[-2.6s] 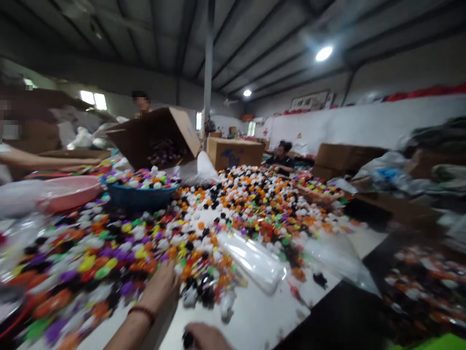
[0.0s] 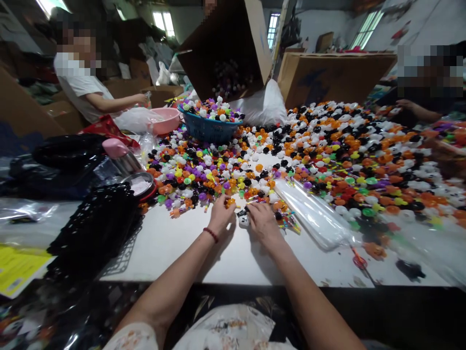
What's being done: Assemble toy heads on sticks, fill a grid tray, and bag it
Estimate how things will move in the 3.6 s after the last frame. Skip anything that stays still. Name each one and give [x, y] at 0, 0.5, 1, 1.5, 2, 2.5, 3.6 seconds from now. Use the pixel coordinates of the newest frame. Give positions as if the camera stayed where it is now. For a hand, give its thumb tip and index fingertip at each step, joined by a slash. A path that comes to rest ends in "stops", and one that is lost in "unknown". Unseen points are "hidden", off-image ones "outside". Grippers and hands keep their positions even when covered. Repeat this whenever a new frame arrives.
orange pumpkin toy head: [229, 203] [197, 229] [219, 242] [226, 246] [225, 242] hidden hidden
pale toy stick: hidden [217, 210] [229, 240] [230, 250] [230, 244] hidden hidden
left hand: [234, 205]/[232, 201] [195, 223]/[201, 223] [219, 230]/[221, 237] [225, 234]/[223, 247] [224, 225]/[225, 239] [206, 208]/[204, 213] [208, 195]/[212, 187]
right hand: [249, 213]/[243, 208] [223, 213]/[216, 205] [233, 242]/[227, 235] [232, 250]/[225, 249] [231, 240]/[231, 245] [225, 202]/[225, 195] [225, 225]/[222, 221]

